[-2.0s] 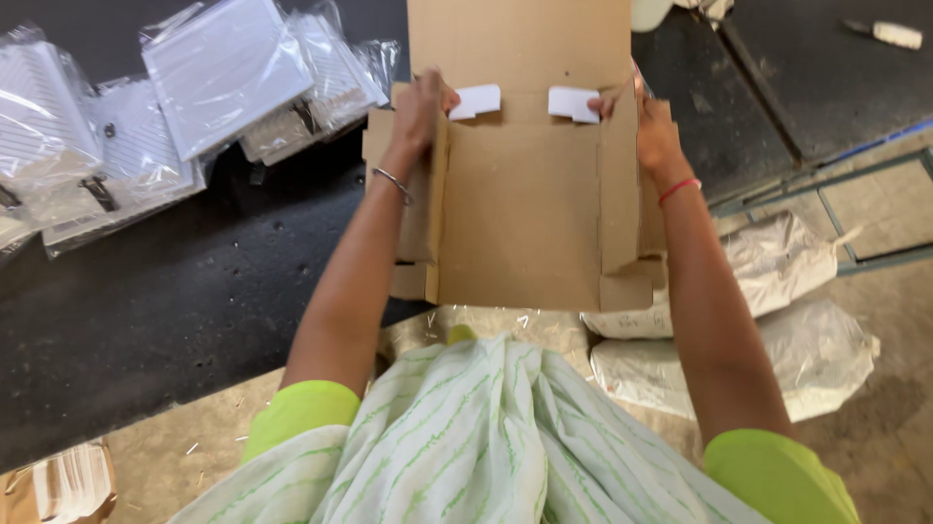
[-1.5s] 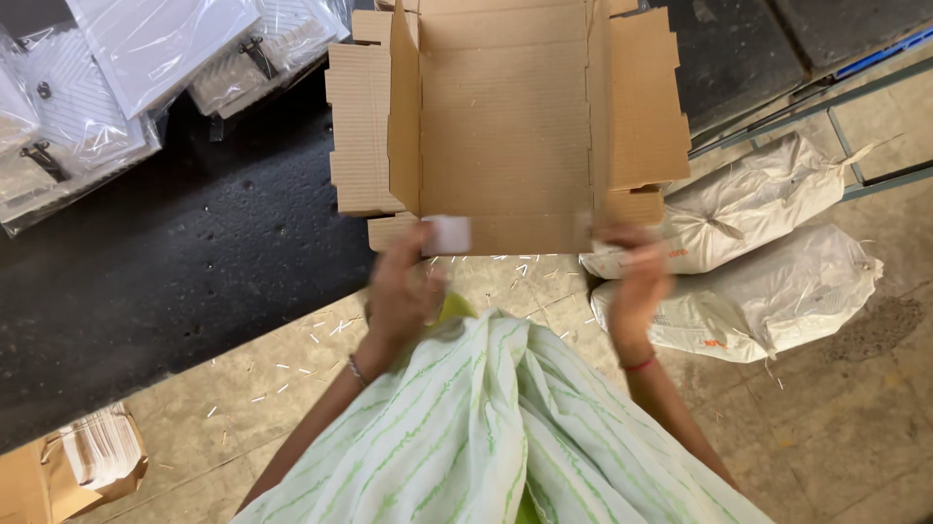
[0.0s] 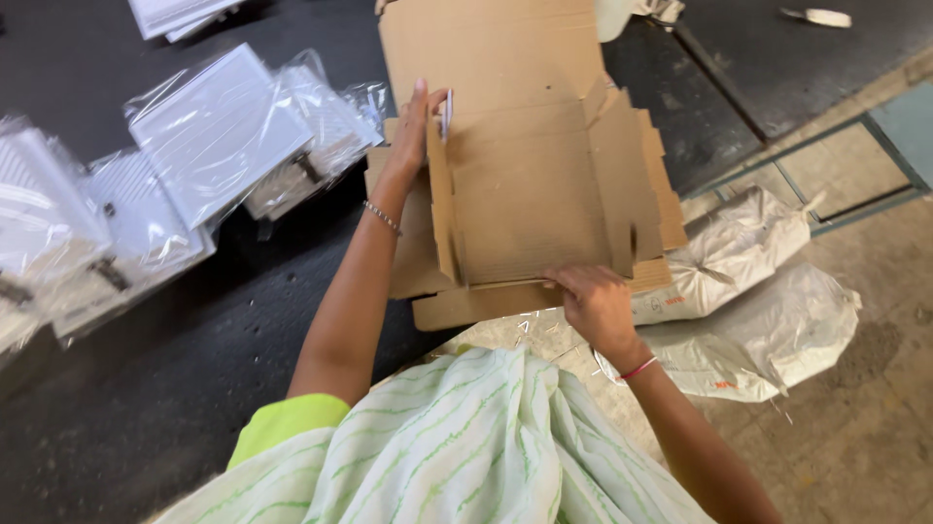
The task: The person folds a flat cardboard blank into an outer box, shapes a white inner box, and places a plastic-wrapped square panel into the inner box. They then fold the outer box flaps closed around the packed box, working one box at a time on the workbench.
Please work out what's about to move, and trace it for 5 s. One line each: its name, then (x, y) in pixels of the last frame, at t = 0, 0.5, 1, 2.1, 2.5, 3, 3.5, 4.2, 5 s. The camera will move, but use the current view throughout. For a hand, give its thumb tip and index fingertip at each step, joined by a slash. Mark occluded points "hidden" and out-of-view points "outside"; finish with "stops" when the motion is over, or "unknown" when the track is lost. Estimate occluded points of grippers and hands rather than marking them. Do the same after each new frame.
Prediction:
white and brown cardboard box: (525, 182) (527, 188) (528, 191) (537, 195) (547, 172) (570, 156) (571, 159) (532, 177) (555, 177)
left hand: (416, 80)/(446, 92) (419, 110)/(426, 107) (457, 157)/(425, 115) (474, 168)/(440, 143) (466, 187)/(434, 167) (550, 228)/(528, 208) (548, 238)/(518, 220) (440, 133)/(458, 99) (551, 273)/(510, 269)
right hand: (570, 287)/(547, 272) (560, 279)/(542, 267) (531, 290)/(489, 272) (511, 303)/(529, 289) (512, 275)/(513, 248) (556, 245)/(568, 234) (554, 241)/(571, 243) (590, 238)/(572, 209) (638, 250)/(621, 229)

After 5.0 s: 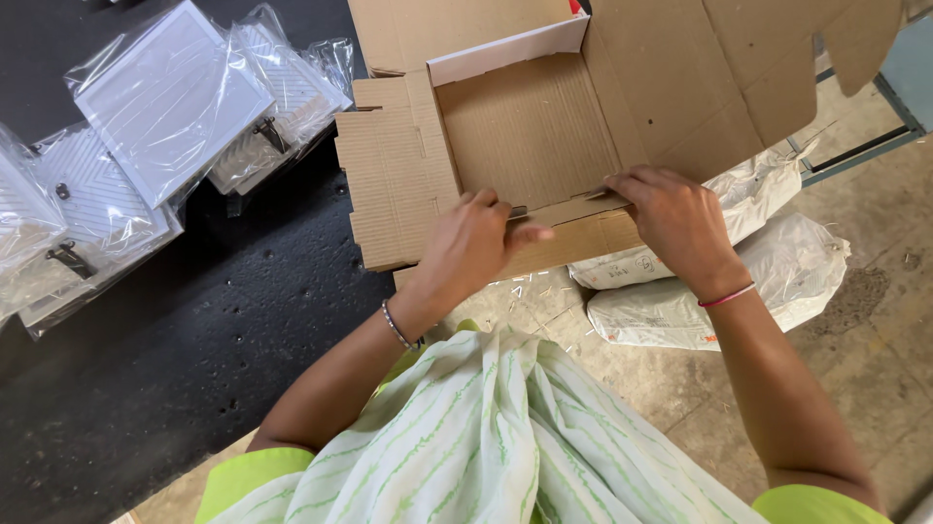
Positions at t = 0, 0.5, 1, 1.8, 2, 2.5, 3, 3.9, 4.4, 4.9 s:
white and brown cardboard box: (539, 128) (533, 117) (529, 122) (524, 105) (533, 123) (518, 134) (543, 144) (526, 71) (522, 83) (518, 174)
plastic-wrapped square panel: (172, 102) (172, 102) (172, 102) (172, 102) (172, 102) (166, 80) (470, 59) (510, 151) (510, 151) hidden
left hand: (540, 231)/(497, 229) (524, 207)/(512, 194) (532, 207)/(528, 192) (552, 202)/(543, 155) (303, 154)/(285, 87) (176, 143)/(173, 97) (423, 137)/(394, 101) outside (447, 44)/outside (415, 244)/(433, 185)
right hand: (629, 202)/(611, 181) (607, 184)/(605, 169) (578, 203)/(576, 180) (625, 137)/(616, 117) (631, 140)/(618, 112) (589, 156)/(582, 141) (629, 161)/(627, 147) (701, 1)/outside (639, 100)/(669, 38) (577, 282)/(590, 209)

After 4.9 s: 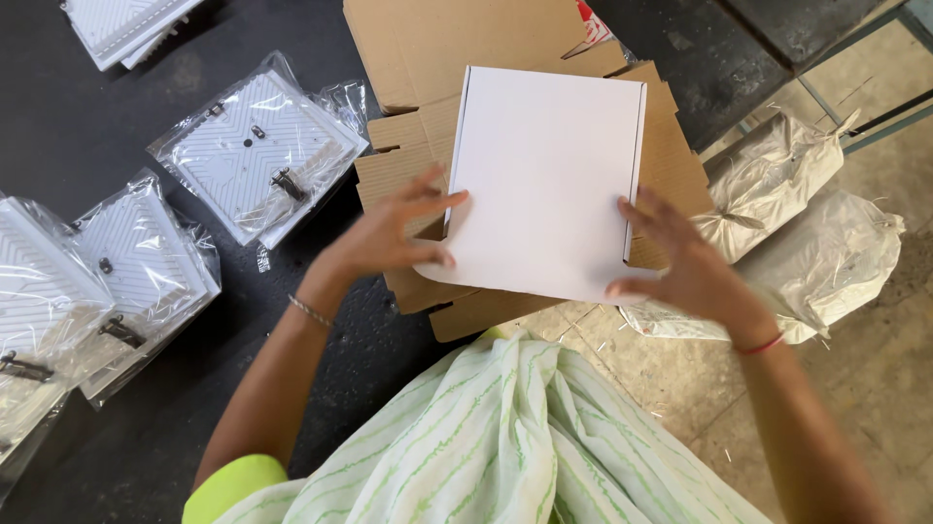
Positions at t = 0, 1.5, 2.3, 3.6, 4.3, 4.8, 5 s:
white and brown cardboard box: (547, 178) (539, 83) (542, 98) (536, 81) (561, 70) (518, 94) (524, 72)
left hand: (450, 257)/(462, 197) outside/(404, 2) (434, 69)/(418, 54) (521, 9)/(486, 9) outside (373, 18)/(372, 13) (444, 147)/(425, 135)
right hand: (616, 280)/(623, 205) outside (683, 53)/(705, 7) (626, 154)/(632, 155) (426, 142)/(423, 116) (564, 65)/outside (553, 55)/outside

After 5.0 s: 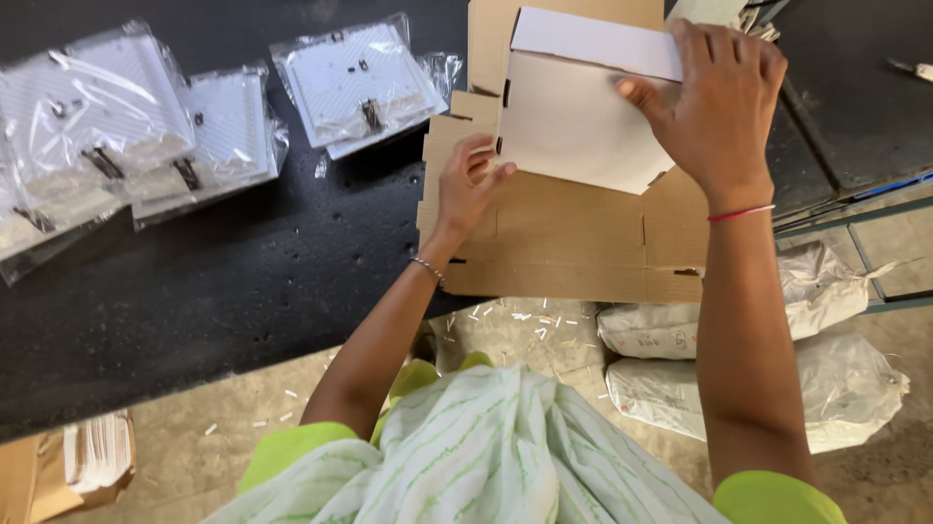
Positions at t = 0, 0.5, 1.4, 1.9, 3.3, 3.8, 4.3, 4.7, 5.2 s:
white and brown cardboard box: (590, 105) (580, 136) (63, 266) outside hidden hidden hidden hidden hidden
white and brown cardboard box blank: (569, 215) (569, 215) (569, 215) (569, 215) (569, 215) (569, 215) (561, 190) (564, 180) (558, 168)
left hand: (499, 153)/(486, 137) (560, 278)/(551, 221) (10, 339)/(16, 334) outside (45, 200)/(12, 169) (429, 243)/(409, 212) (433, 227)/(405, 203) (442, 223)/(443, 214) (518, 252)/(501, 208)
right hand: (620, 96)/(683, 26) (640, 186)/(662, 105) (215, 191)/(213, 159) outside (150, 213)/(149, 174) (669, 259)/(724, 245) (701, 238)/(725, 229) (737, 244)/(718, 227) (596, 249)/(623, 216)

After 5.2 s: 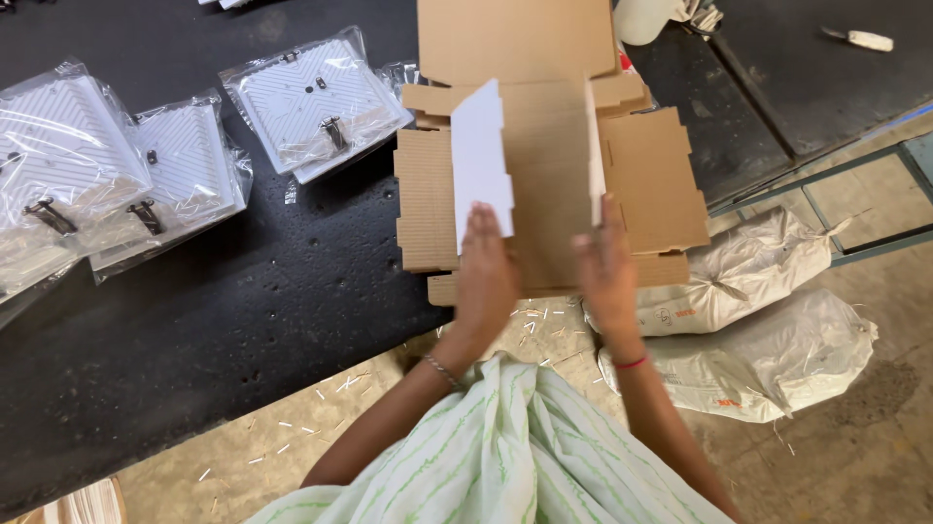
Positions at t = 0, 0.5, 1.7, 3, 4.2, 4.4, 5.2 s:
white and brown cardboard box blank: (542, 167) (539, 175) (546, 200) (563, 195) stops
left hand: (507, 255)/(484, 212) (502, 184)/(485, 171) (511, 157)/(505, 139) (510, 344)/(504, 305) (452, 79)/(481, 95) (444, 99)/(483, 128) (496, 149)/(466, 123)
right hand: (586, 243)/(608, 206) (628, 180)/(604, 187) (587, 164)/(588, 135) (587, 352)/(595, 330) (592, 281)/(575, 267) (582, 283)/(571, 273) (556, 287)/(514, 269)

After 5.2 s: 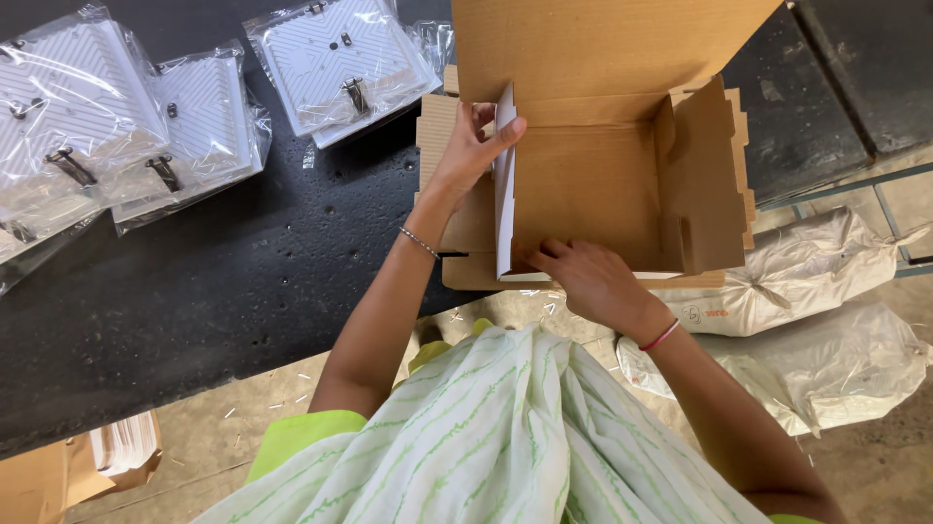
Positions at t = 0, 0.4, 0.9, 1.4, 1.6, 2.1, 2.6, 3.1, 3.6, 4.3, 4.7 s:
white and brown cardboard box blank: (586, 178) (583, 177) (591, 178) (596, 150) (635, 127) (631, 134) (616, 144) (554, 102) (571, 142) (568, 122) (568, 146)
left hand: (519, 126)/(492, 93) (512, 124)/(489, 101) (531, 135)/(490, 100) (509, 137)/(476, 97) (543, 230)/(536, 220) (592, 205)/(568, 188) (526, 147)/(539, 146) (584, 189)/(576, 170) (583, 237)/(546, 242) (559, 202)/(552, 158) (591, 237)/(563, 230)
right hand: (569, 279)/(527, 256) (563, 275)/(513, 236) (558, 279)/(560, 275) (540, 240)/(536, 212) (626, 232)/(616, 210) (594, 212)/(611, 212) (544, 236)/(563, 222) (691, 132)/(683, 124) (684, 215)/(663, 193) (646, 185)/(615, 129) (624, 227)/(615, 199)

